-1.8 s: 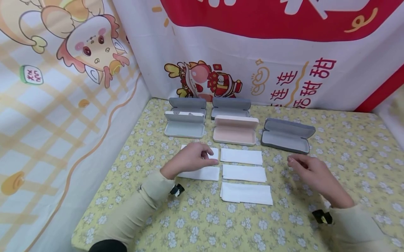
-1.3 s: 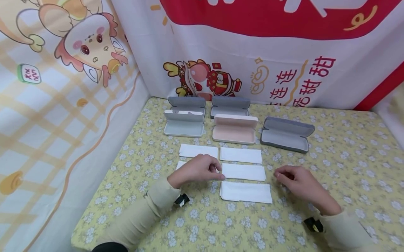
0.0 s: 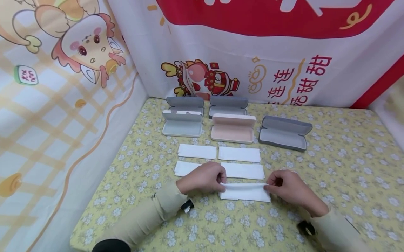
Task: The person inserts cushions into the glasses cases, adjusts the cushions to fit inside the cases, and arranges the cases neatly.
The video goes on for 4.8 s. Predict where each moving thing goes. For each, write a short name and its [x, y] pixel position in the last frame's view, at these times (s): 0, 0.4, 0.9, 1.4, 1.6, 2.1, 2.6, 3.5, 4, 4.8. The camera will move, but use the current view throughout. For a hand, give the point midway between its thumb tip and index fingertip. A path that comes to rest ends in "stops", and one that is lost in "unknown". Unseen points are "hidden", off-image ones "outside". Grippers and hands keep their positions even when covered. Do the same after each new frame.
white cloth cushion: [245, 191] [245, 186] [251, 173] [265, 159] [271, 154] [281, 144] [285, 140] stops
left hand: [221, 186] [223, 181] [230, 163] [243, 149] [248, 144] [256, 135] [261, 130] [263, 129] [263, 130] [261, 132]
right hand: [262, 187] [263, 182] [269, 168] [281, 157] [288, 151] [297, 141] [301, 136] [301, 136] [299, 137] [298, 139]

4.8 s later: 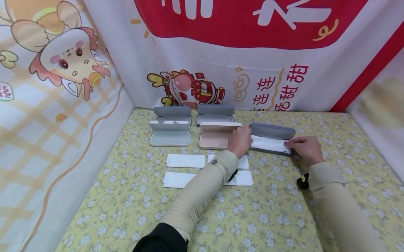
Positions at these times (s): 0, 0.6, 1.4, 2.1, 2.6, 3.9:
left hand: [248, 138] [249, 140] [245, 133] [247, 127] [248, 128] [246, 135]
right hand: [282, 143] [283, 145] [291, 136] [288, 136] [287, 137] [287, 145]

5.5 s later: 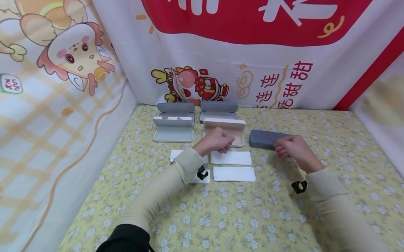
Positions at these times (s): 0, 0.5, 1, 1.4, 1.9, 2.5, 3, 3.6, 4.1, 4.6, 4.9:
white cloth cushion: [234, 174] [234, 174] [234, 174] [234, 173] [234, 174] [233, 173] [232, 166] [226, 151] [224, 141] [223, 136] [223, 137]
left hand: [229, 144] [218, 155] [213, 169] [212, 173] [213, 171] [212, 169] [211, 164] [203, 148] [204, 138] [204, 133] [204, 134]
right hand: [270, 143] [251, 150] [247, 166] [246, 170] [247, 170] [248, 169] [247, 161] [242, 149] [239, 140] [238, 135] [237, 135]

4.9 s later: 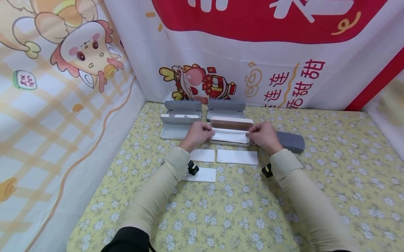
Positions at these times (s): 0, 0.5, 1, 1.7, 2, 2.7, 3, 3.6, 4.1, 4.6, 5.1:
left hand: [211, 132] [211, 134] [211, 135] [210, 134] [203, 128] [207, 123] [209, 123] [209, 125] [209, 128] stops
right hand: [244, 135] [245, 136] [246, 137] [246, 136] [255, 133] [248, 125] [248, 125] [247, 129] [247, 131] [247, 139] [247, 138]

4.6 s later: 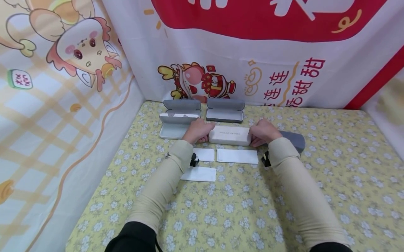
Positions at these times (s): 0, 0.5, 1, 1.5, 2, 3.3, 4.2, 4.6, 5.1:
white cloth cushion: [237, 156] [237, 156] [237, 156] [237, 156] [238, 156] [238, 144] [234, 122] [232, 115] [229, 113]
left hand: [209, 129] [207, 129] [204, 138] [210, 149] [217, 153] [220, 138] [213, 117] [213, 113] [209, 109]
right hand: [246, 138] [247, 137] [251, 139] [253, 150] [252, 153] [255, 141] [251, 119] [247, 113] [241, 112]

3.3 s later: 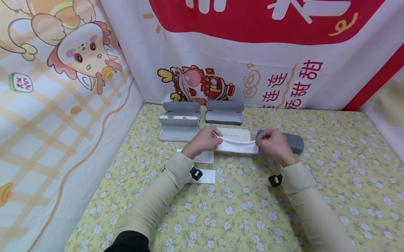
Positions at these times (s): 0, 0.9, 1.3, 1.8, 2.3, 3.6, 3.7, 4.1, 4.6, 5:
white cloth cushion: [237, 146] [233, 123] [231, 117] [228, 115] [227, 116] [224, 118] stops
left hand: [219, 139] [212, 119] [212, 115] [209, 111] [208, 111] [204, 103] [204, 101] [203, 103] [198, 100] [201, 100]
right hand: [254, 142] [249, 120] [246, 115] [240, 113] [238, 115] [244, 110] [243, 109] [242, 107] [241, 110] [241, 111]

